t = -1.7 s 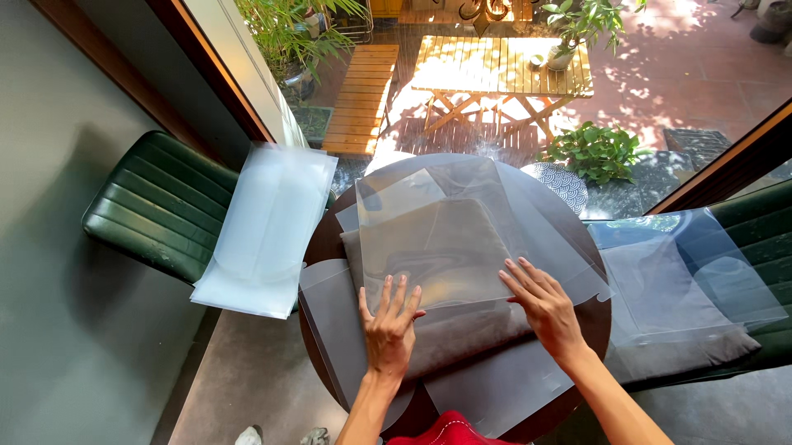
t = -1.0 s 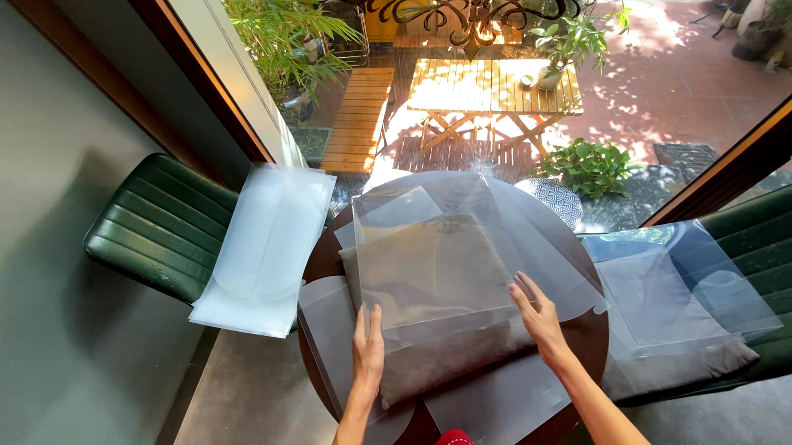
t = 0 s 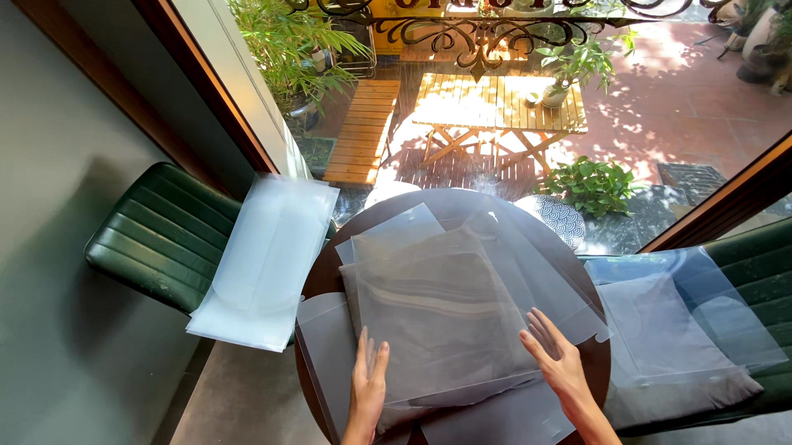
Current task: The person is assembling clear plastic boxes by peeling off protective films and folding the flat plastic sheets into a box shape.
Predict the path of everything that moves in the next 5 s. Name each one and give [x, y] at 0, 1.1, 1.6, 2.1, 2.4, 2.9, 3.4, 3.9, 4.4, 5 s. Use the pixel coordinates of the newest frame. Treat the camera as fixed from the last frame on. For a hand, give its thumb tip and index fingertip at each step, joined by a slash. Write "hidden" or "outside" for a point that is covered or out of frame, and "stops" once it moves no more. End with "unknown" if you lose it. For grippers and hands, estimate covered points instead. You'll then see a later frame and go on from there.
assembled clear plastic box: [441, 314] outside outside outside outside outside outside outside stops
flat die-cut plastic box sheet: [501, 414] [501, 414] [501, 414] [501, 414] [501, 414] [501, 414] [501, 414] [501, 414] [524, 280] [504, 285]
gray-brown square cushion: [433, 331] [433, 331] [433, 331] [433, 331] [433, 331] [433, 331] [433, 331] [433, 331] [444, 317] [438, 314]
left hand: [384, 345]/[364, 328] [590, 313]/[557, 281] [751, 258]/[705, 241] [733, 272]/[686, 260] [718, 275]/[674, 261] [712, 275]/[663, 267] [636, 330]/[622, 322] [436, 414]/[432, 424] [401, 397]/[400, 417] [380, 401]/[385, 405]
right hand: [522, 334]/[531, 311] [786, 385]/outside outside outside outside outside outside [602, 389]/[591, 375] [570, 306]/[576, 314] [562, 266]/[563, 270]

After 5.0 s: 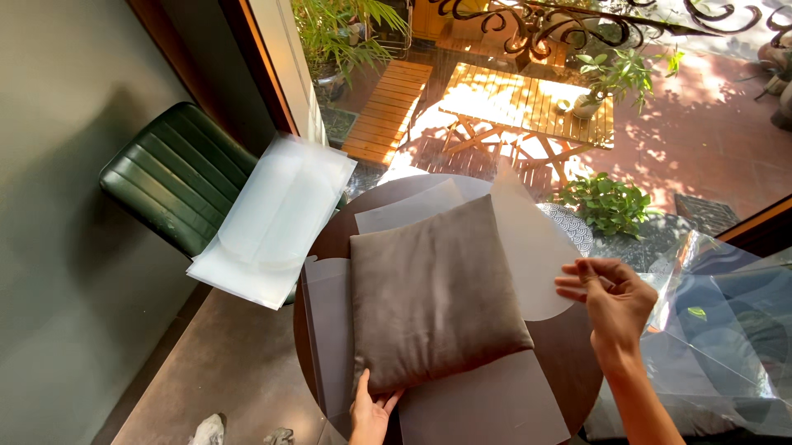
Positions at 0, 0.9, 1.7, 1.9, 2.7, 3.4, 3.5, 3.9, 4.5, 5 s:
flat die-cut plastic box sheet: [520, 266] [636, 260] [582, 302] [516, 302] [445, 302] [446, 309] [445, 311] [446, 313] [445, 301] [441, 300]
left hand: [366, 369]/[370, 375] [381, 368]/[380, 383] [442, 375]/[451, 374] [394, 372]/[384, 373] [339, 404]/[328, 408] [408, 430]/[416, 442] [407, 436]/outside [404, 420]/[421, 420] [427, 390]/[426, 380] [425, 341]/[412, 360]
right hand: [577, 262]/[577, 266] outside/[696, 173] outside unknown

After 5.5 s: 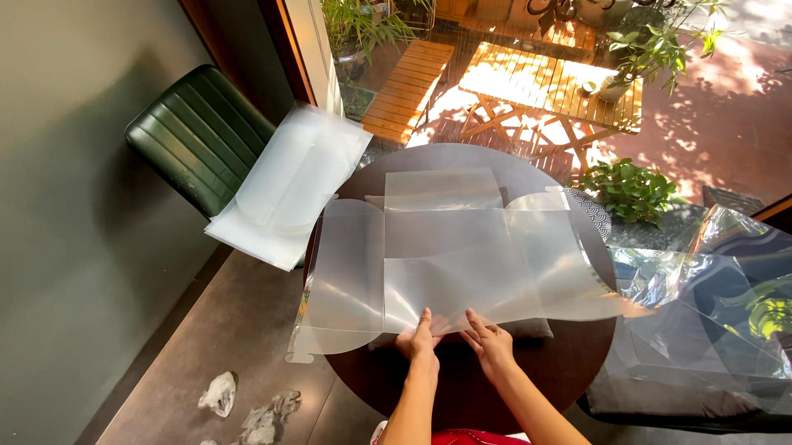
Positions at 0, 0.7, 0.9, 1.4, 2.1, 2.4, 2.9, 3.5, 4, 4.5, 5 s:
flat die-cut plastic box sheet: [452, 266] [451, 281] [452, 282] [451, 282] [449, 282] [449, 281] [452, 283] [452, 284] [443, 293] stops
left hand: [430, 309]/[427, 322] [434, 330]/[432, 334] [426, 329]/[426, 334] [412, 327]/[417, 334] [380, 333]/[395, 331] [371, 328]/[384, 329] [378, 335]/[378, 331] [391, 364]/[394, 348] [451, 371]/[451, 335] [494, 389]/[507, 356] [528, 373]/[534, 351]
right hand: [469, 314]/[475, 322] [467, 332]/[468, 337] [477, 336]/[478, 336] [515, 340]/[515, 342] [520, 340]/[517, 336] [523, 343]/[522, 338] [524, 343]/[517, 339] [541, 355]/[558, 340] [576, 349]/[591, 335] [574, 358]/[582, 349] [564, 359]/[565, 353]

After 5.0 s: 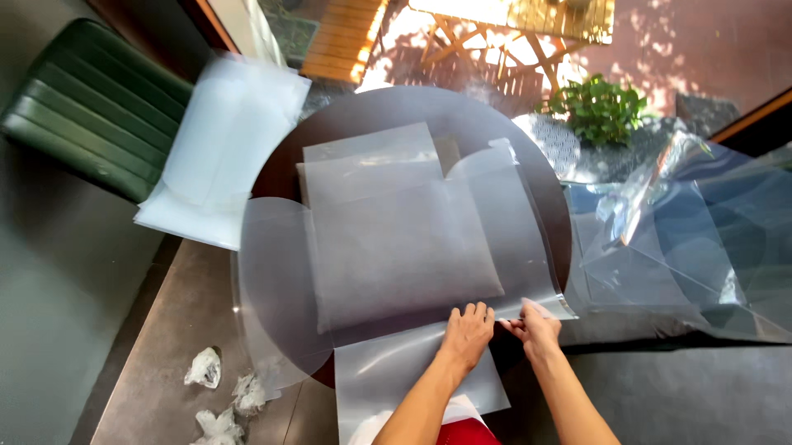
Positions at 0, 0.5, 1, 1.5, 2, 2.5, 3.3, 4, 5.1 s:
left hand: [483, 334]/[488, 312] [497, 320]/[499, 319] [503, 304]/[505, 310] [504, 304]/[501, 311] [499, 301]/[503, 310] [524, 300]/[522, 306] [526, 300]/[526, 304] [497, 316]/[484, 323] [505, 307]/[503, 314]
right hand: [520, 312]/[522, 306] [520, 316]/[526, 300] [534, 281]/[531, 282] [531, 280]/[530, 285] [558, 275]/[552, 269] [554, 288]/[555, 283] [521, 304]/[523, 297] [515, 305]/[517, 304] [500, 300]/[499, 302]

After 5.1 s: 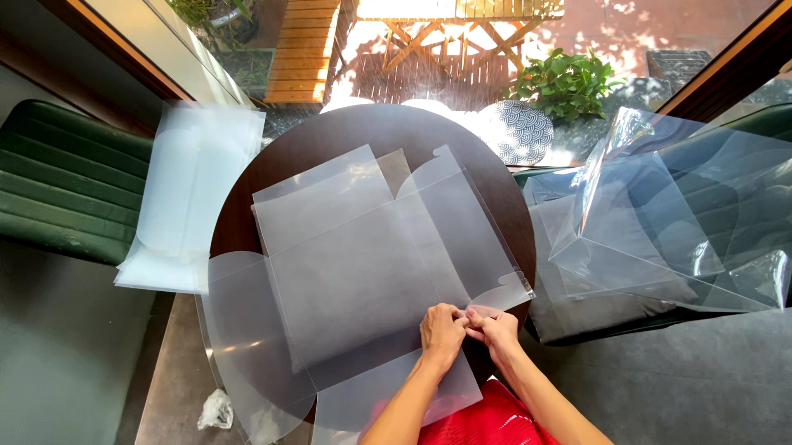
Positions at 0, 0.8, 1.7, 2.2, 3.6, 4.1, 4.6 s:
left hand: [468, 319]/[467, 325] [457, 329]/[456, 326] [449, 335]/[451, 329] [450, 336]/[451, 332] [474, 288]/[464, 251] [454, 270]/[429, 221] [455, 270]/[429, 222]
right hand: [468, 310]/[470, 310] [457, 315]/[462, 321] [513, 291]/[506, 290] [539, 291]/[520, 288] [445, 216]/[435, 182] [433, 208]/[416, 183] [438, 203]/[418, 195]

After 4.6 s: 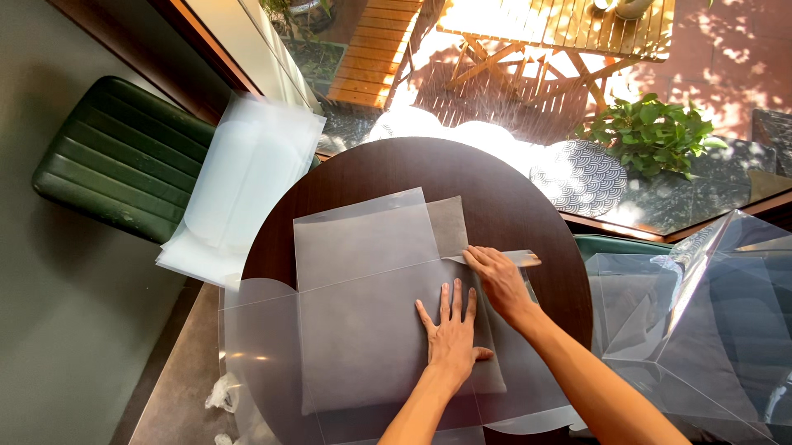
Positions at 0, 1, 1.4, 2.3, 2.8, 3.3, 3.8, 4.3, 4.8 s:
flat die-cut plastic box sheet: [386, 349] [386, 347] [386, 348] [385, 355] [386, 352] [354, 364] [329, 373] [343, 373] [358, 365]
left hand: [490, 352]/[472, 290] [483, 348]/[463, 264] [484, 348]/[462, 264] [417, 386]/[404, 344] [265, 424]/[255, 429] [237, 410]/[246, 408] outside/[225, 411] [244, 423]/[256, 427] [246, 421]/[263, 419]
right hand: [485, 268]/[465, 255] [482, 282]/[489, 253] [485, 279]/[505, 250] [456, 270]/[472, 259] [359, 358]/[354, 320] outside outside [266, 417]/[271, 423] [291, 436]/[306, 402]

